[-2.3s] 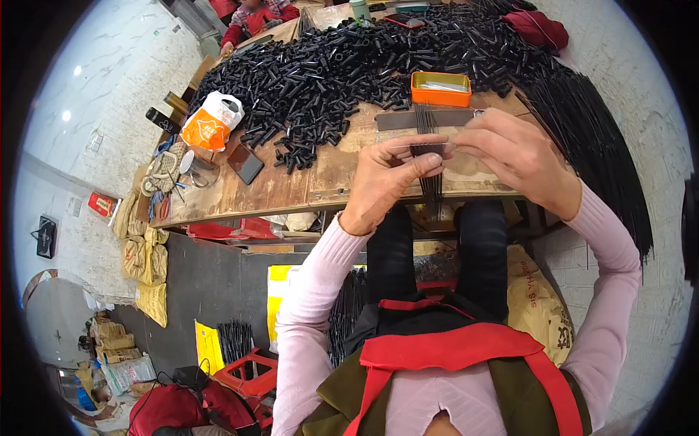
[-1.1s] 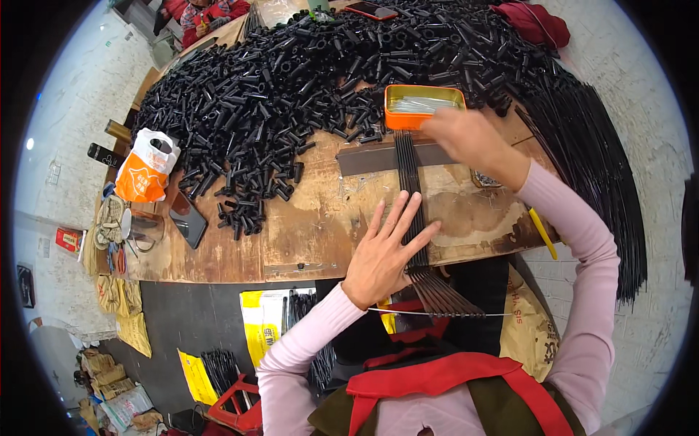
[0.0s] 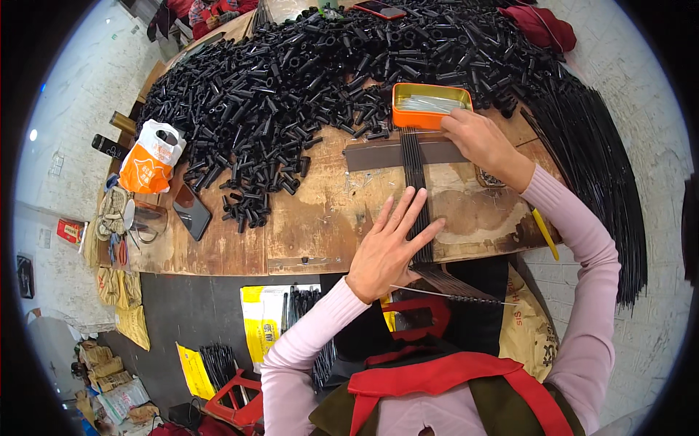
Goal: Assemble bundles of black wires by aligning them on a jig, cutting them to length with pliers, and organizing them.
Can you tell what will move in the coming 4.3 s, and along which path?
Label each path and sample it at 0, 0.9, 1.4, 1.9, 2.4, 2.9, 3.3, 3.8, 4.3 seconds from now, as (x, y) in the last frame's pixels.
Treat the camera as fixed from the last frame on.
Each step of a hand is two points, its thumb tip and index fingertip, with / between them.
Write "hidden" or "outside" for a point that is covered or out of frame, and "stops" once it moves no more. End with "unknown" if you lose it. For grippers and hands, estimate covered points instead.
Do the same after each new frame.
bundle of black umbrella ribs: (418, 218) (418, 254) (416, 263) (416, 265) (417, 266) (417, 265) (418, 265) (420, 265) (418, 259)
thin silver wire: (453, 296) (413, 368) (406, 384) (403, 388) (405, 388) (407, 389) (412, 385) (419, 381) (410, 363)
left hand: (405, 250)/(444, 221) (399, 260)/(442, 230) (395, 259)/(440, 231) (396, 261)/(440, 231) (396, 262)/(440, 230) (395, 269)/(437, 230) unknown
right hand: (448, 134)/(449, 127) (439, 102)/(437, 101) (450, 143)/(431, 131) (446, 143)/(429, 131) (442, 140)/(432, 133) (438, 138)/(432, 133) (432, 138)/(426, 130) (450, 135)/(447, 130) (446, 154)/(432, 118)

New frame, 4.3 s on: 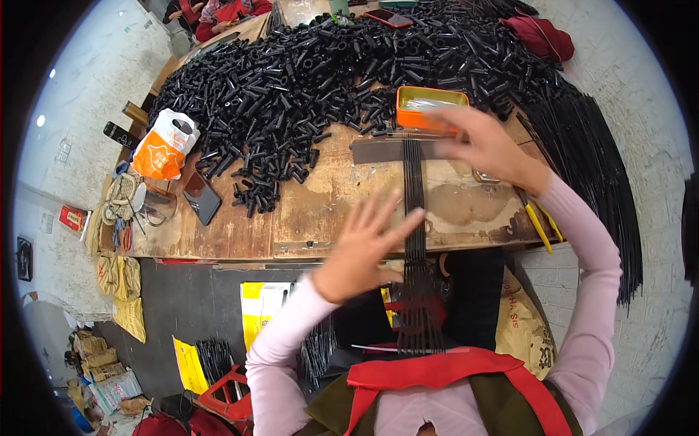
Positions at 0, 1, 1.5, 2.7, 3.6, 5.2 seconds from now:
bundle of black umbrella ribs: (415, 249) (478, 270) (478, 311) (412, 271) (419, 266) (420, 386)
thin silver wire: (406, 350) (435, 386) (457, 411) (406, 262) hidden (405, 300)
thin silver wire: (406, 140) hidden hidden (406, 255) hidden (404, 294)
black plastic runner tube: hidden hidden hidden hidden (348, 103) (335, 305)
left hand: (379, 257)/(418, 212) (458, 279)/(453, 288) (467, 294)/(472, 265) (360, 81)/(355, 77) (347, 127)/(354, 112) (349, 289)/(357, 277)
right hand: (443, 150)/(430, 117) (615, 155)/(616, 107) (549, 175)/(514, 205) (403, 274)/(405, 269) (407, 264)/(407, 260) (395, 337)/(393, 332)

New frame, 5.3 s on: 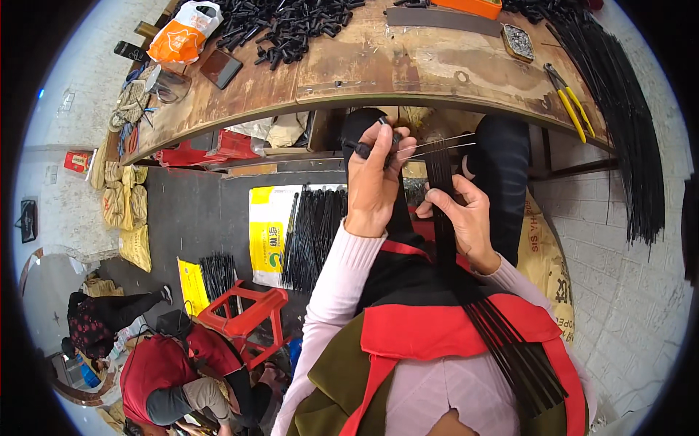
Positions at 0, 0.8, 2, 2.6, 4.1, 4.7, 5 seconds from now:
bundle of black umbrella ribs: (451, 267) (453, 269) (453, 269) (452, 270) (454, 279) (460, 279) (460, 282)
thin silver wire: (439, 149) (442, 153) (442, 151) (443, 151) (436, 151) (453, 156) (448, 158)
short black plastic cap: (389, 131) (409, 138) (409, 137) (411, 137) (417, 141) (427, 146) (427, 147)
black plastic runner tube: (358, 148) (371, 157) (371, 157) (370, 157) (377, 160) (392, 169) (391, 169)
left hand: (380, 128)/(389, 122) (402, 142)/(411, 133) (404, 143)/(403, 122) (404, 146)/(405, 133) (411, 161)/(414, 140) (419, 162)/(434, 150) (421, 160)/(442, 152)
right hand: (429, 192)/(426, 190) (433, 194)/(430, 189) (433, 193)/(430, 187) (433, 193)/(429, 187) (436, 182)/(428, 178) (443, 190)/(435, 182) (447, 189)/(433, 176)

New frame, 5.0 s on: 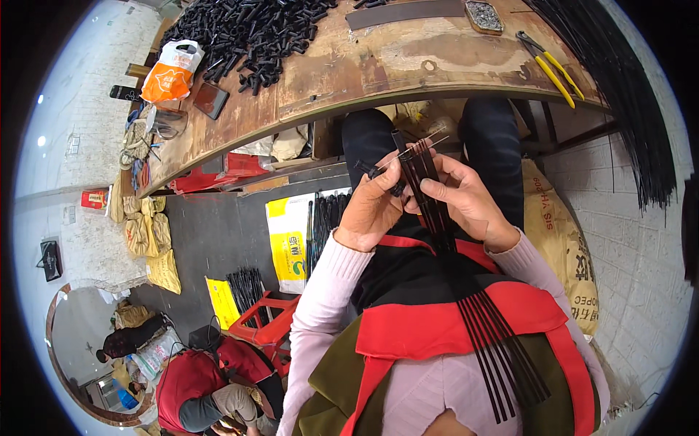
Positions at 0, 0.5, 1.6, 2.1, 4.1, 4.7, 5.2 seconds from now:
bundle of black umbrella ribs: (451, 270) (447, 262) (444, 260) (441, 261) (444, 266) (387, 198) (380, 175)
thin silver wire: (423, 149) (417, 146) (417, 145) (415, 145) (417, 139) (400, 142) (386, 121)
thin silver wire: (410, 148) (410, 142) (412, 139) (409, 140) (408, 136) (396, 138) (384, 116)
short black plastic cap: (400, 143) (400, 136) (397, 136) (396, 139) (396, 149) (370, 149) (366, 132)
black plastic runner tube: (369, 170) (355, 156) (383, 112) (381, 113) (381, 122) (352, 116) (344, 99)
left hand: (394, 157)/(418, 144) (373, 128)/(387, 103) (380, 117)/(390, 110) (385, 121)/(383, 112) (392, 154)/(384, 124) (370, 157)/(368, 130) (363, 143)/(361, 109)
right hand: (425, 180)/(413, 169) (419, 178)/(405, 165) (417, 178)/(402, 158) (416, 178)/(400, 158) (413, 176)/(396, 164) (395, 177)/(393, 162) (393, 152)/(385, 144)

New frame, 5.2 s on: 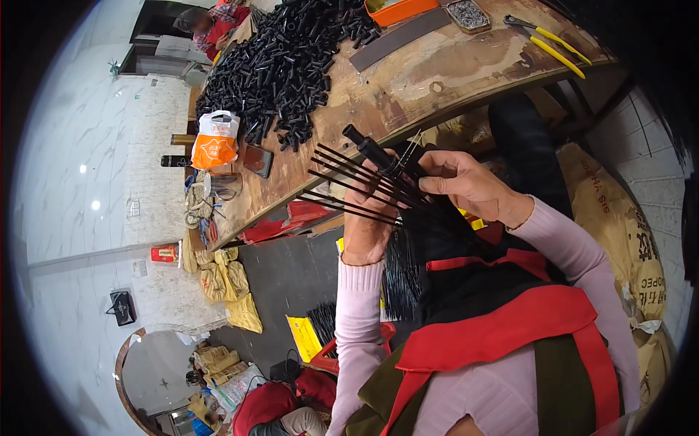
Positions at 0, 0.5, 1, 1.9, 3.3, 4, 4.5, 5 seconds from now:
bundle of black umbrella ribs: (415, 207) (412, 203) (410, 204) (412, 217) (408, 192) (419, 199) (414, 206) (409, 205)
thin silver wire: (408, 156) (408, 154) (404, 147) (401, 162) (407, 140) (417, 144) (414, 154) (414, 159)
thin silver wire: (405, 153) (403, 149) (399, 142) (398, 159) (402, 136) (412, 140) (409, 150) (409, 155)
short black plastic cap: (393, 171) (391, 168) (390, 168) (391, 184) (396, 151) (407, 156) (404, 163) (402, 165)
black plastic runner tube: (366, 146) (363, 143) (363, 144) (360, 158) (374, 122) (382, 128) (379, 136) (380, 140)
left hand: (391, 183)/(385, 151) (385, 180)/(378, 150) (382, 180)/(378, 151) (374, 178)/(381, 159) (408, 159)/(397, 153) (420, 162)/(414, 152) (424, 166)/(417, 154) (420, 171)/(417, 156)
right hand: (422, 184)/(414, 177) (418, 184)/(411, 175) (416, 178)/(410, 170) (414, 200)/(412, 191) (419, 168)/(417, 157) (424, 175)/(421, 167) (432, 174)/(427, 167) (429, 178)/(428, 171)

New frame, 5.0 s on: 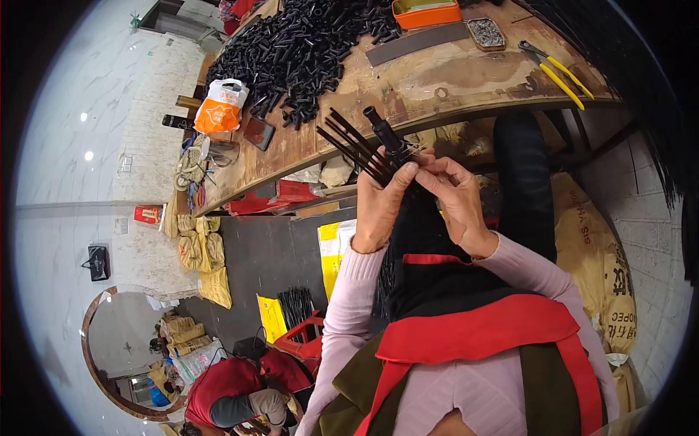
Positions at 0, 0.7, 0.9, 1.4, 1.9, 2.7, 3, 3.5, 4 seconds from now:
bundle of black umbrella ribs: (400, 194) (397, 179) (402, 184) (445, 182) (411, 177) (410, 202) stops
thin silver wire: (412, 153) (412, 151) (415, 153) (423, 158) (432, 163) (435, 186) stops
thin silver wire: (407, 148) (410, 148) (413, 149) (421, 154) (429, 159) (430, 179) stops
short black plastic cap: (400, 156) hidden hidden hidden hidden (416, 185) stops
black plastic runner tube: (383, 130) (384, 138) (403, 138) (450, 140) (398, 137) (399, 157) (399, 157) (400, 164) (404, 157)
yellow-handled pliers: (554, 71) (554, 71) (554, 71) (558, 71) (482, 169) (487, 194) (482, 195) stops
left hand: (415, 164)/(415, 150) (418, 166)/(426, 162) (428, 181)/(435, 175) (468, 168)/(470, 151) (436, 171)/(442, 145) (438, 194)/(448, 167) (437, 198)/(447, 164) (435, 206)/(444, 165) (436, 200)/(451, 167)
right hand: (423, 173)/(423, 166) (422, 176)/(406, 168) (450, 200)/(440, 190) (563, 88)/(570, 75) (503, 182)/(477, 148) (514, 193)/(480, 162) (496, 196)/(467, 162) (486, 187)/(457, 153) (497, 205)/(489, 174)

